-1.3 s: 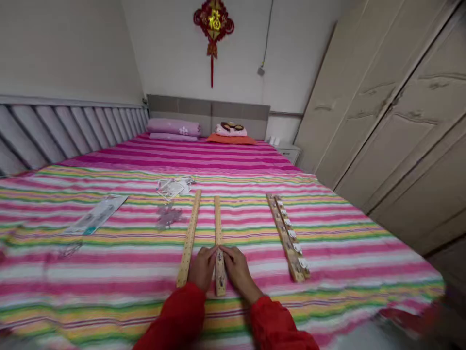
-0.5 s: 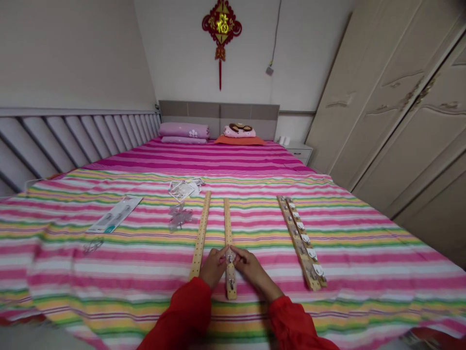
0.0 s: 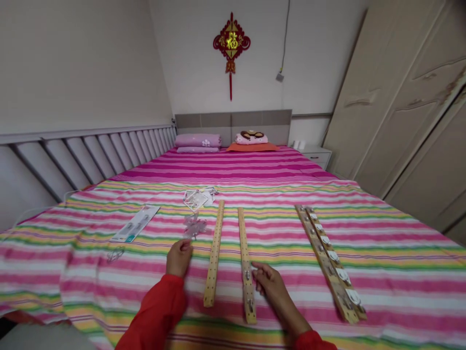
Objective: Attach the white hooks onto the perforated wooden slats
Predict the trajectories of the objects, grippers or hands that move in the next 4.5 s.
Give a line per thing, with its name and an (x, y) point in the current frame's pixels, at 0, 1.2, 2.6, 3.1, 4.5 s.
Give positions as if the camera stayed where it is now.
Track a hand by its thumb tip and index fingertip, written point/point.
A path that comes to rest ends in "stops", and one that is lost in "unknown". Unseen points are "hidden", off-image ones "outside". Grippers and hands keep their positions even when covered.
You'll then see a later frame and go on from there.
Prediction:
clear adhesive hook: hidden (197, 237) (247, 249) (245, 248) (244, 252)
left hand: (192, 245)/(190, 241) (192, 249)/(189, 246) (247, 249)/(243, 247) (244, 247)/(241, 247) (244, 251)/(240, 249)
right hand: (252, 270)/(251, 265) (253, 268)/(252, 267) (249, 252)/(251, 253) (249, 250)/(250, 250) (248, 251)/(250, 250)

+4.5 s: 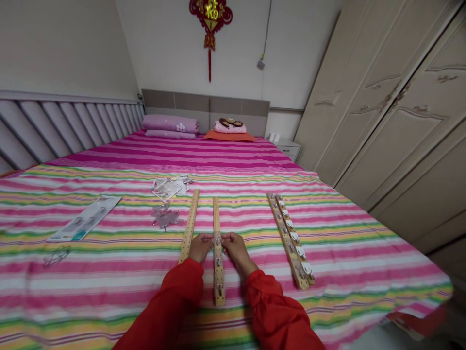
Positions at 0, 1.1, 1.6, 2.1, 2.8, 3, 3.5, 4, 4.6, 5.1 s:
clear adhesive hook: hidden hidden hidden (160, 224) (199, 242) (208, 245) (216, 241) (218, 224) stops
left hand: (217, 239)/(213, 238) (217, 229)/(212, 238) (164, 226)/(163, 226) (161, 225)/(159, 226) (197, 244)/(192, 240) (206, 245)/(202, 243) (215, 239)/(211, 237) (218, 219)/(215, 218) (215, 221)/(214, 221) (216, 221)/(213, 222)
right hand: (221, 240)/(222, 238) (221, 243)/(223, 236) (224, 238)/(224, 236) (225, 235)/(224, 237) (228, 236)/(227, 238) (223, 240)/(221, 242) (222, 242)/(222, 241) (221, 223)/(224, 223) stops

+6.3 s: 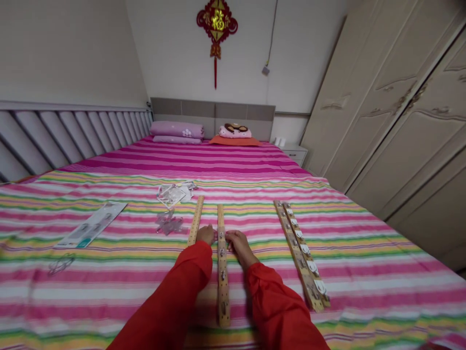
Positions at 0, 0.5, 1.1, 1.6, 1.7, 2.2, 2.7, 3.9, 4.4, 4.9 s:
clear adhesive hook: hidden hidden (171, 225) (188, 234) (196, 238) (210, 227) (221, 235) (221, 218) stops
left hand: (214, 224)/(217, 232) (184, 232)/(185, 232) (176, 229)/(177, 226) (187, 229)/(185, 230) (192, 231)/(191, 232) (206, 235)/(206, 228) (218, 240)/(217, 238) (219, 217)/(218, 218) stops
right hand: (226, 236)/(227, 236) (229, 234)/(229, 238) (229, 234)/(229, 237) (230, 234)/(230, 236) (229, 234)/(229, 236) (215, 235)/(217, 231) (225, 230)/(226, 234) (225, 218)/(224, 216) stops

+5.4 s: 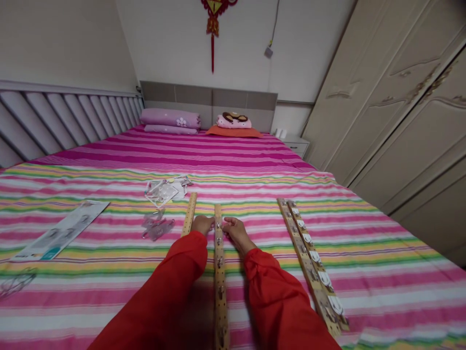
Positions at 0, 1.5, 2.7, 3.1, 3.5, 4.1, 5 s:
perforated wooden slat: (220, 270) (221, 311) (219, 328) outside stops
clear adhesive hook: (218, 224) (220, 242) stops
clear adhesive hook: hidden hidden (171, 249) (211, 285) (216, 286) (219, 269) (221, 229)
left hand: (216, 217)/(213, 224) (217, 264)/(219, 272) (166, 255)/(165, 254) (202, 287)/(203, 288) (206, 279)/(210, 293) (220, 288)/(213, 282) (222, 226)/(218, 226)
right hand: (222, 227)/(224, 219) (229, 275)/(236, 255) (229, 278)/(232, 265) (219, 288)/(217, 264) (226, 282)/(227, 279) (222, 283)/(226, 275) (227, 229)/(227, 232)

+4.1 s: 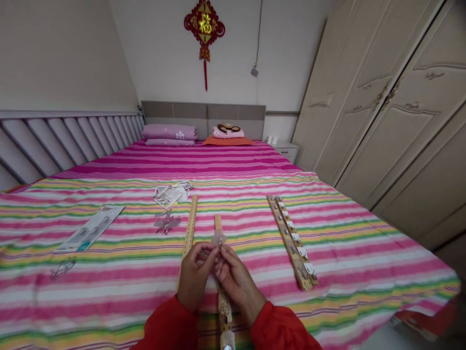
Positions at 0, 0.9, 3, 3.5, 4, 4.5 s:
perforated wooden slat: (221, 284) (221, 284) (221, 261) (221, 267) (223, 275) (224, 285)
clear adhesive hook: (218, 240) (219, 216) (218, 223) (218, 226) hidden hidden
left hand: (219, 250)/(214, 247) (220, 214)/(217, 215) (217, 221)/(214, 226) (216, 218)/(213, 226) unknown
right hand: (221, 250)/(224, 246) (223, 215)/(224, 218) (222, 229)/(224, 225) (224, 225)/(227, 226) (250, 318)/(248, 329) outside

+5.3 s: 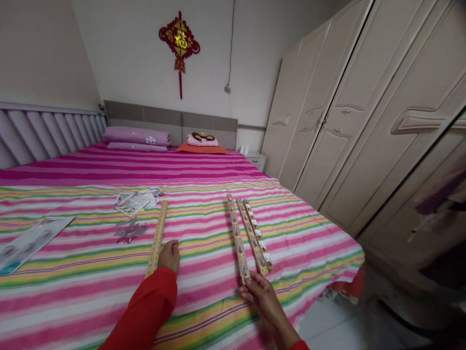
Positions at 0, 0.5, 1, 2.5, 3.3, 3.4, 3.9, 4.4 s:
perforated wooden slat: (157, 240) (157, 240) (158, 244) (177, 251) stops
clear adhesive hook: hidden hidden hidden hidden (114, 244) (117, 246) (160, 274) (170, 301)
right hand: (245, 279)/(243, 274) (248, 270)/(248, 268) (249, 280)/(250, 278) (190, 266)/(187, 270) (190, 267)/(187, 273) (191, 267)/(188, 273) (193, 264)/(192, 267) (181, 292)/(180, 293)

